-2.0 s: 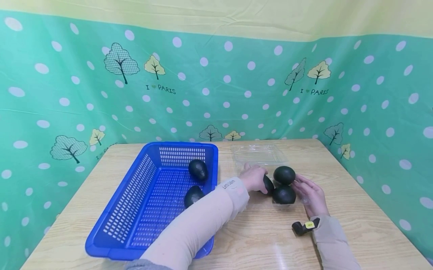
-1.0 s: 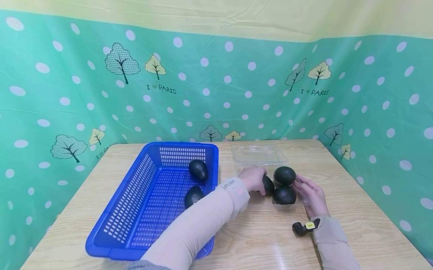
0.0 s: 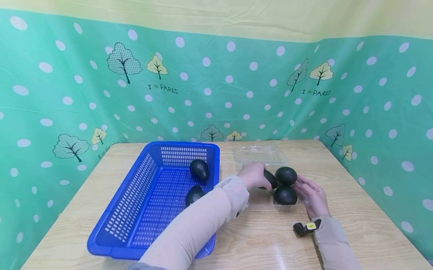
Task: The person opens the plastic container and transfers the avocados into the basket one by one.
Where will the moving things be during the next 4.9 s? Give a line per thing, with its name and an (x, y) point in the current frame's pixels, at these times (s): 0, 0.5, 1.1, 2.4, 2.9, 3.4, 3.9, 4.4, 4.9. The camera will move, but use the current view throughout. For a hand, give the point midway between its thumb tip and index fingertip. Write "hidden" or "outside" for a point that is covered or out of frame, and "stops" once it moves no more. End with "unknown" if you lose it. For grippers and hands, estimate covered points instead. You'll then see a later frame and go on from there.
dark green avocado: (270, 180) (270, 177) (271, 172) (274, 159) (270, 156) (263, 152) (254, 150) (247, 149) (239, 149)
left hand: (267, 184) (268, 180) (272, 174) (271, 157) (266, 150) (262, 150) (252, 144) (246, 147) (238, 146)

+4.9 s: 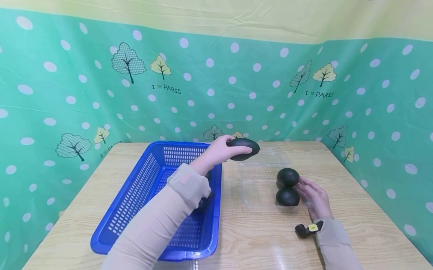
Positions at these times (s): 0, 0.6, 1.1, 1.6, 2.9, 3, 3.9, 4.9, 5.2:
dark green avocado: (243, 149) (235, 150) (228, 151) (223, 153) (210, 157) (208, 158) (200, 164) (193, 170) (191, 172)
left hand: (242, 146) (234, 148) (227, 150) (221, 150) (206, 154) (206, 155) (197, 161) (191, 168) (190, 171)

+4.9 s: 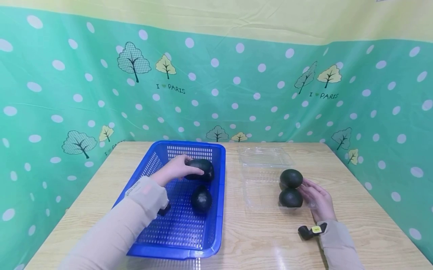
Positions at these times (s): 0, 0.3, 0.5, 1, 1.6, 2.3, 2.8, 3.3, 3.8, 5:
dark green avocado: (196, 170) (194, 171) (193, 172) (193, 175) (192, 179) stops
left hand: (194, 167) (194, 171) (193, 171) (191, 174) (190, 178) stops

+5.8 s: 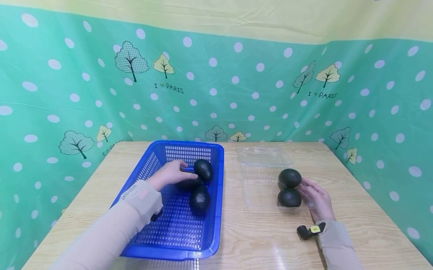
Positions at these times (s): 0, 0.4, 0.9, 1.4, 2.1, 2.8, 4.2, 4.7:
left hand: (188, 172) (190, 166) (195, 161) (203, 155) (211, 147) (226, 142) (250, 148) (262, 153)

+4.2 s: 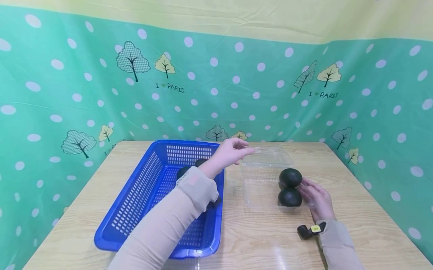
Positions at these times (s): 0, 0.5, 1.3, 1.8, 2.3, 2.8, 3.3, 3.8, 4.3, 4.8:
left hand: (251, 148) (262, 153) (271, 161) (277, 165) (281, 168) (284, 167) (286, 171) (286, 176) (290, 177) (296, 180)

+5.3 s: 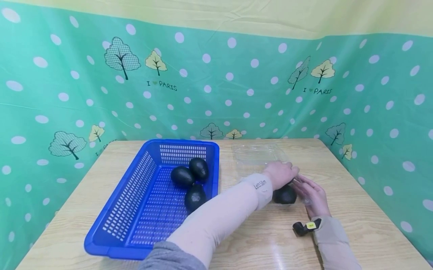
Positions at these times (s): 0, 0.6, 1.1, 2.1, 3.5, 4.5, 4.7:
dark green avocado: (288, 180) (286, 179) (283, 178) (286, 169) (282, 162) (274, 152) (271, 150)
left hand: (290, 178) (286, 178) (282, 176) (284, 171) (282, 161) (270, 149) (266, 147)

